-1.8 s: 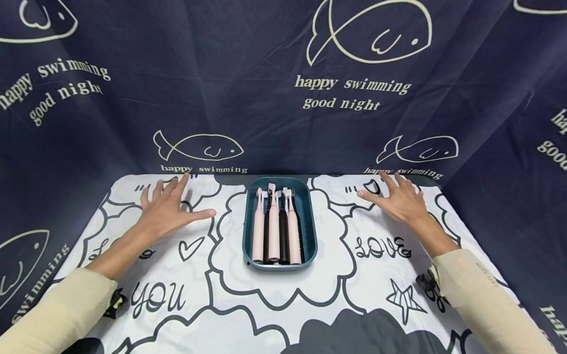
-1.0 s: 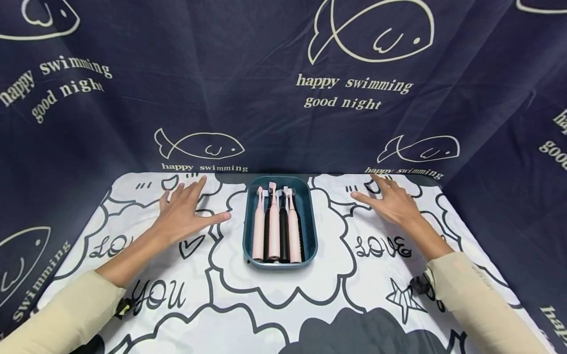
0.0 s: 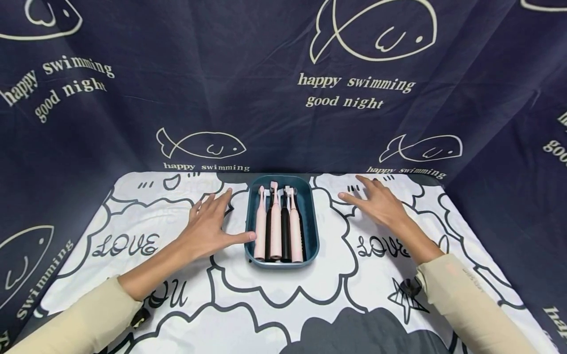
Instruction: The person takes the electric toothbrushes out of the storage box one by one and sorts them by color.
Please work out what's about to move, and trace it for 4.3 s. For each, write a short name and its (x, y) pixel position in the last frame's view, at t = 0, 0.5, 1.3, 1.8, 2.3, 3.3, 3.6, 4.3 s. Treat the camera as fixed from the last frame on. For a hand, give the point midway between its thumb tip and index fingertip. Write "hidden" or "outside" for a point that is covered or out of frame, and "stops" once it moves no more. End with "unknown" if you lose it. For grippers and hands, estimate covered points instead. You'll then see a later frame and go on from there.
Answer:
left hand: (247, 210) (256, 217) (270, 222) (270, 227) stops
right hand: (357, 183) (350, 187) (342, 191) (339, 190) (337, 191) (318, 198) (312, 199) (304, 202)

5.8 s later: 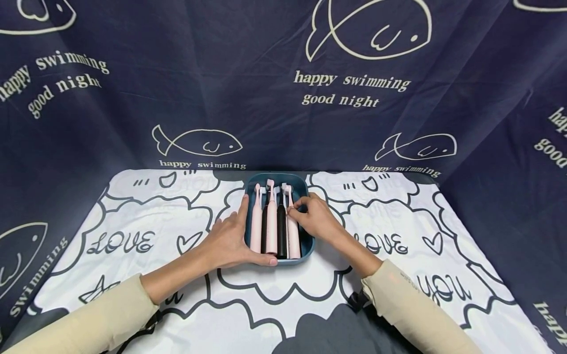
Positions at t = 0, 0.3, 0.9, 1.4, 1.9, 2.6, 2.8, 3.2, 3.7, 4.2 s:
pink electric toothbrush: (292, 222) (292, 223) (292, 221) (297, 211) (301, 204) (305, 198) (307, 196) (313, 190) (321, 184) (332, 175)
right hand: (295, 210) (296, 209) (297, 206) (305, 197) (311, 189) (316, 184) (319, 183) (325, 178) (334, 172) (343, 164)

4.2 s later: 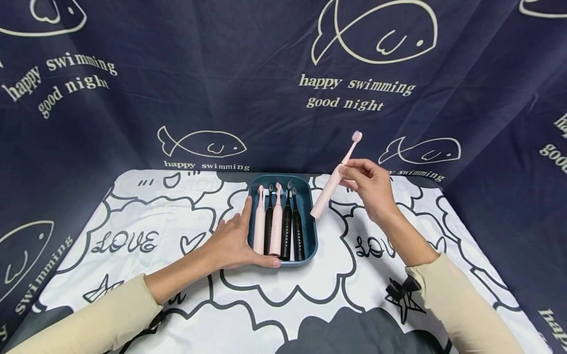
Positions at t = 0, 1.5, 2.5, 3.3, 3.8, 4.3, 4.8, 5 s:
pink electric toothbrush: (336, 177) (365, 165) (360, 162) stops
right hand: (348, 167) (376, 157) (369, 155) (365, 155) (365, 156) (366, 159) (368, 166) (367, 170)

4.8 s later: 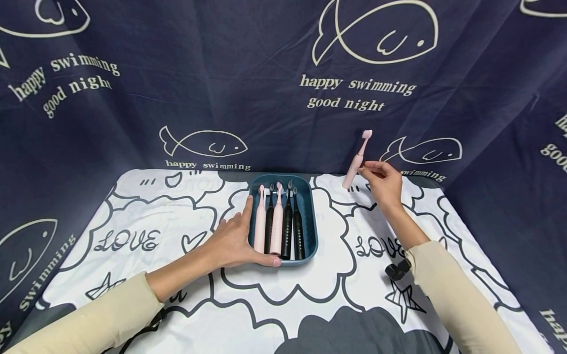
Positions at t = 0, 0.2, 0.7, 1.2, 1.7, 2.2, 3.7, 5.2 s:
right hand: (369, 166) (367, 170) (363, 178) (352, 180) (342, 182) (333, 182) (310, 183) (287, 198)

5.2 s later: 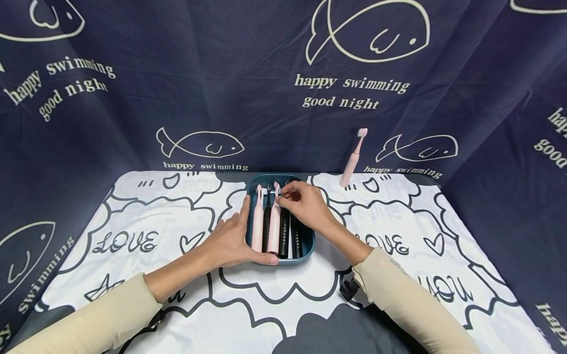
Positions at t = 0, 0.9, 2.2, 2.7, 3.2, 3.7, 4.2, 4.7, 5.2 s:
pink electric toothbrush: (275, 220) (275, 220) (278, 218) (282, 209) (287, 202) (289, 199) (294, 196) (304, 190) (314, 185)
right hand: (284, 197) (279, 209) (281, 208) (285, 199) (291, 190) (296, 187) (303, 184) (313, 181) (324, 174)

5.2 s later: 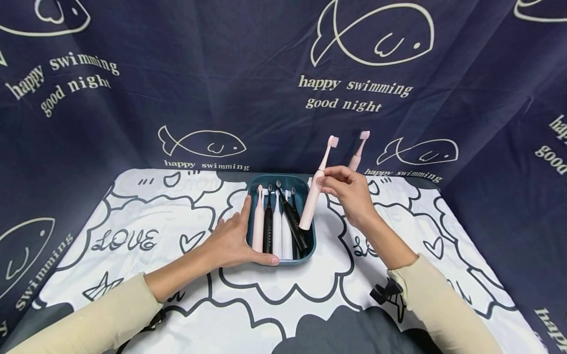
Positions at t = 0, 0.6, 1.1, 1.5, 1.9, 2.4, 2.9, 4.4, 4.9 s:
pink electric toothbrush: (316, 186) (329, 180) (335, 177) (337, 175) (336, 175) (336, 170) (338, 166) stops
right hand: (327, 176) (340, 170) (345, 170) (346, 169) (345, 169) (343, 165) (346, 160) (347, 157) (348, 162)

